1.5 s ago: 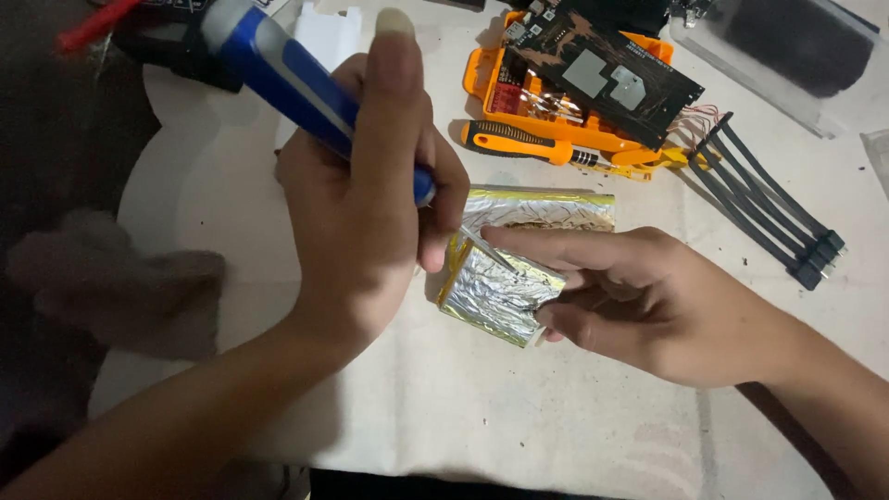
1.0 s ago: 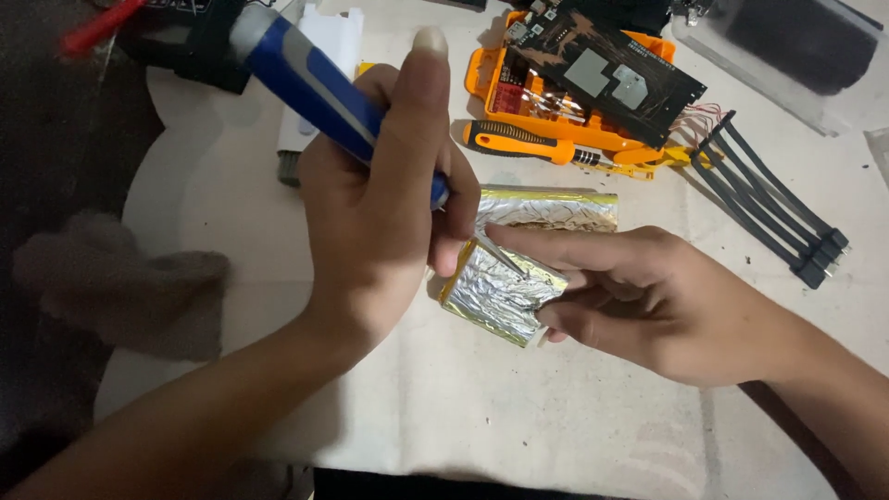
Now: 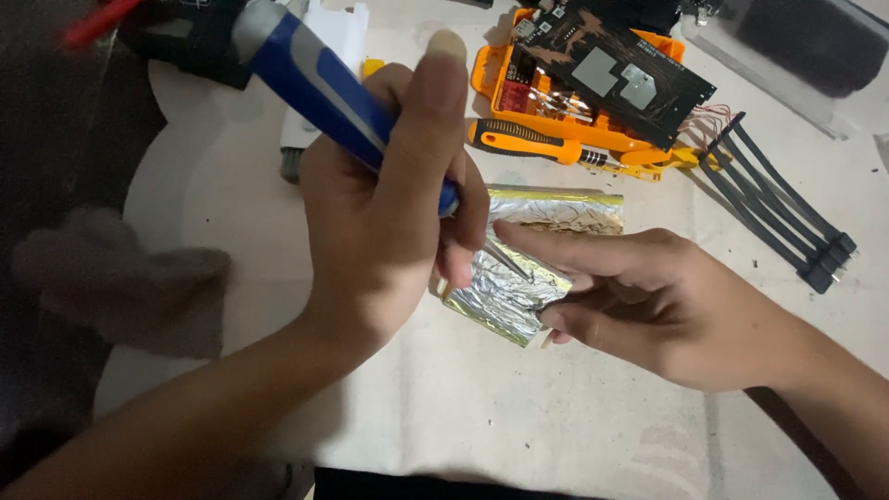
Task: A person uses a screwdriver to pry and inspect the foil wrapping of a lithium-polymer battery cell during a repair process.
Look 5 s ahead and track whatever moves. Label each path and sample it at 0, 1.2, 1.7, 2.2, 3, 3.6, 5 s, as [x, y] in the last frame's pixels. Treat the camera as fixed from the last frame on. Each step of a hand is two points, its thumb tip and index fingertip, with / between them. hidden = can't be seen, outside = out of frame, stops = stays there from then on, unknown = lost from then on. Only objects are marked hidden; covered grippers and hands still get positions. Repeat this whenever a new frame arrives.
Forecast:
blue and gray screwdriver: [375, 142] [358, 124] [379, 157] [385, 152] [382, 165] [358, 143] [406, 151]
left hand: [454, 68]/[450, 172] [386, 54]/[433, 171] [463, 117]/[475, 206] [489, 100]/[465, 206] [489, 134]/[469, 202] [424, 84]/[451, 188] [508, 104]/[479, 207]

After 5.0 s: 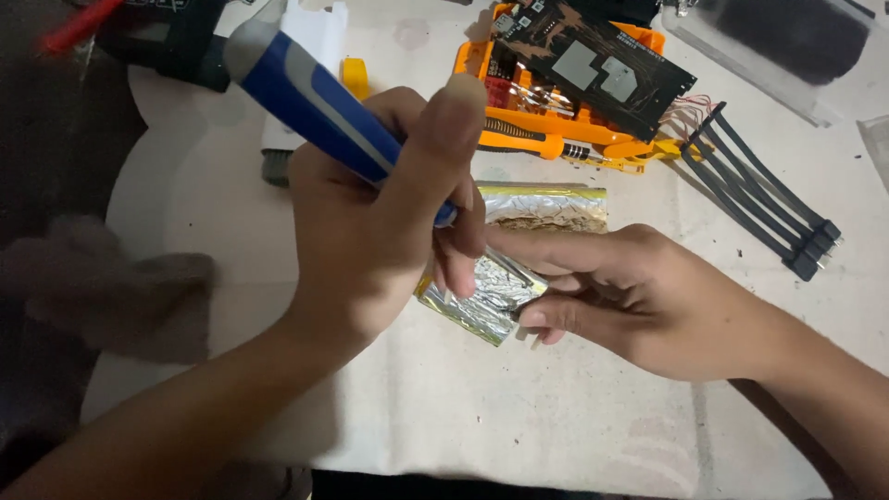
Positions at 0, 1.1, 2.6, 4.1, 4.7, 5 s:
blue and gray screwdriver: [372, 150] [346, 149] [369, 147] [351, 136] [371, 155] [376, 162]
left hand: [470, 100]/[451, 204] [415, 91]/[451, 204] [458, 103]/[445, 201] [387, 68]/[439, 197] [467, 119]/[459, 216] [488, 131]/[461, 218]

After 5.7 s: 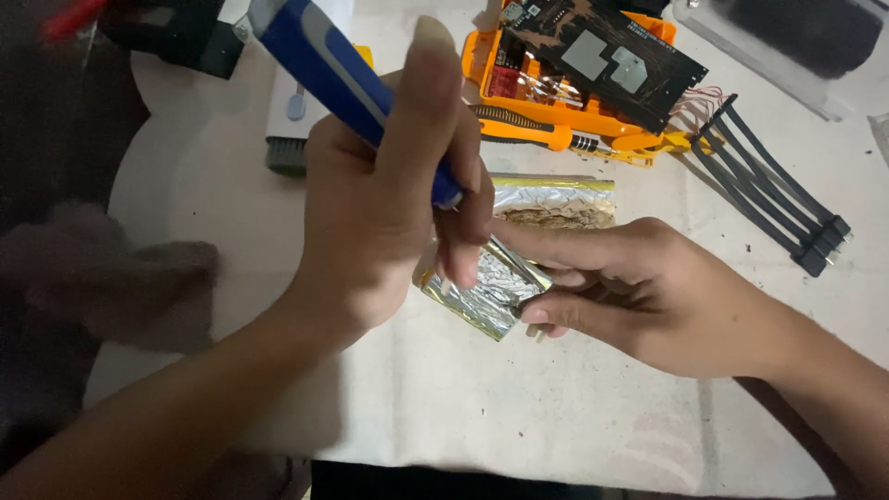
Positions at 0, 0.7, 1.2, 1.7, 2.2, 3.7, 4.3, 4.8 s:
blue and gray screwdriver: [389, 125] [356, 113] [342, 108] [366, 99] [363, 88] [306, 74] [300, 69] [331, 83]
small silver foil battery cell: [486, 286] [489, 288] [488, 305] [488, 305] [488, 305] [488, 305] [484, 309] [515, 317]
left hand: [434, 57]/[468, 185] [361, 10]/[427, 151] [330, 3]/[409, 140] outside/[415, 127] outside/[413, 109] outside/[343, 77] outside/[337, 69] outside/[381, 80]
right hand: [531, 325]/[481, 223] [549, 279]/[544, 288] [568, 255]/[570, 266] [756, 75]/[762, 77] outside [519, 349]/[511, 237] [462, 380]/[491, 261] [490, 360]/[484, 260]

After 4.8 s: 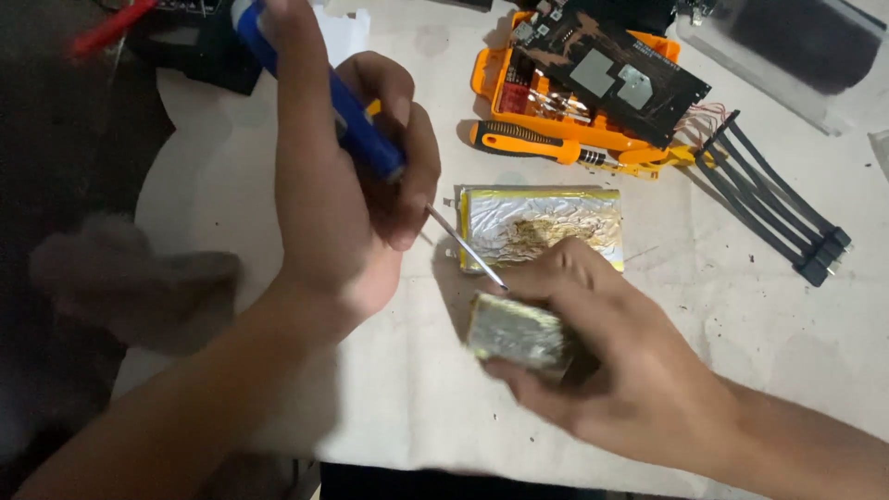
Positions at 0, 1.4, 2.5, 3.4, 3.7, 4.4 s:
blue and gray screwdriver: [356, 135] [375, 132] [407, 130] [397, 139] [401, 147] [378, 157]
small silver foil battery cell: [520, 336] [556, 250] [554, 261] [622, 198] [645, 186] [647, 197]
left hand: [286, 26]/[399, 127] [428, 60]/[442, 141] [487, 67]/[467, 141] [428, 42]/[476, 160] [447, 50]/[485, 171] [454, 64]/[493, 183]
right hand: [496, 377]/[490, 282] [576, 271]/[541, 177] [569, 279]/[530, 192] [641, 236]/[607, 127] [653, 212]/[628, 108] [641, 231]/[634, 121]

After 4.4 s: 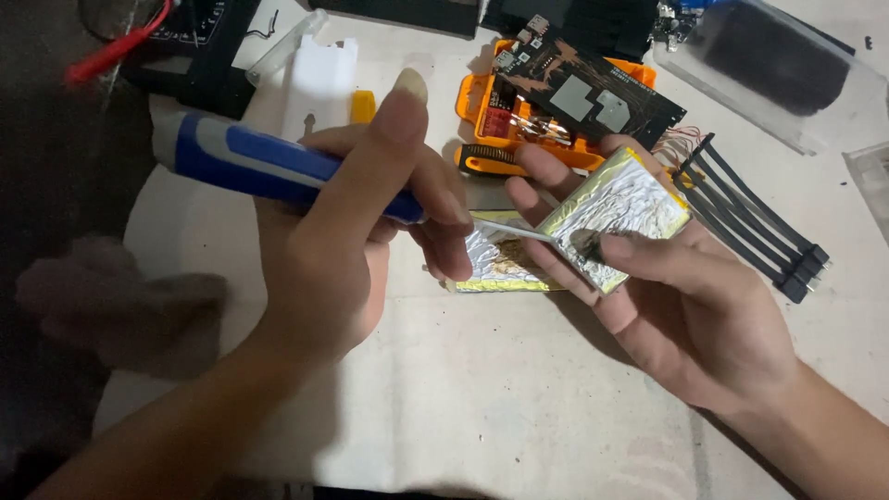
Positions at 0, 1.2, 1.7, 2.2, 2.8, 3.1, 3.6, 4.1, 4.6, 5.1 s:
blue and gray screwdriver: [342, 187] [342, 194] [319, 183] [313, 181] [312, 192] [311, 199] [317, 220] [318, 229] stops
small silver foil battery cell: [613, 219] [628, 213] [605, 215] [603, 220] [595, 238] [596, 245] [605, 243] stops
left hand: [410, 102]/[457, 209] [387, 102]/[450, 229] [379, 89]/[427, 208] [376, 91]/[426, 199] [400, 107]/[419, 219] [401, 118]/[413, 224] [395, 144]/[420, 247] [402, 140]/[439, 253] [405, 136]/[437, 249] [386, 129]/[434, 250]
right hand: [607, 252]/[598, 147] [659, 190]/[619, 150] [615, 232]/[569, 148] [601, 248]/[572, 162] [579, 264]/[560, 198] [578, 279]/[581, 205] [586, 276]/[593, 203] [592, 271]/[614, 192] [586, 269]/[618, 195] [580, 271]/[621, 203]

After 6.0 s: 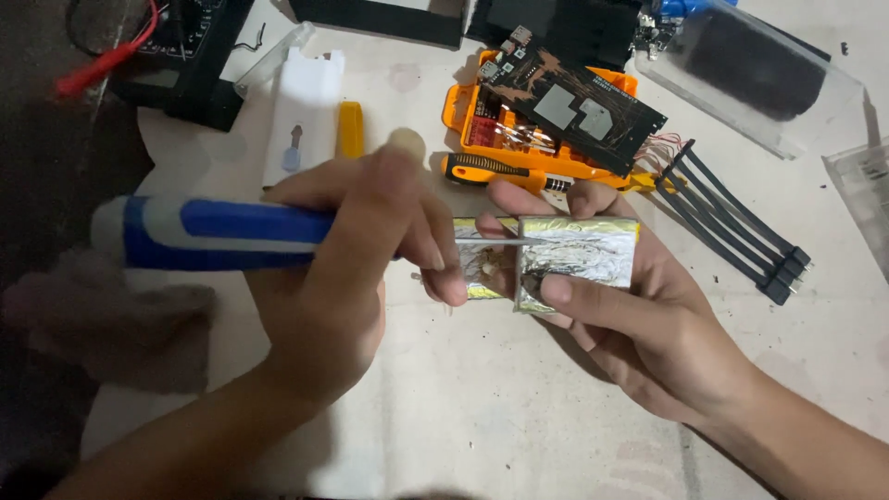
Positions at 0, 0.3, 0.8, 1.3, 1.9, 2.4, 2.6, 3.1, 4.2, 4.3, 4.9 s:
blue and gray screwdriver: [326, 237] [329, 246] [334, 225] [328, 225] [317, 209] [273, 201] [288, 207] [310, 205] [335, 187] [338, 187] [333, 196]
small silver foil battery cell: [576, 264] [578, 265] [573, 268] [567, 272] [559, 275] [545, 273] [544, 277] [532, 283] [531, 291] [531, 292] [531, 285]
left hand: [401, 160]/[429, 252] [416, 175]/[438, 259] [425, 153]/[435, 239] [402, 149]/[436, 251] [355, 139]/[391, 210] [237, 112]/[336, 180] [268, 135]/[349, 182] [378, 141]/[384, 206] [392, 115]/[403, 215] [397, 115]/[409, 221] [357, 127]/[410, 219]
right hand: [548, 287]/[578, 228] [548, 289]/[574, 226] [548, 301]/[572, 229] [544, 299]/[548, 239] [539, 318]/[529, 253] [542, 304]/[505, 223] [538, 306]/[493, 212] [532, 311]/[489, 205] stops

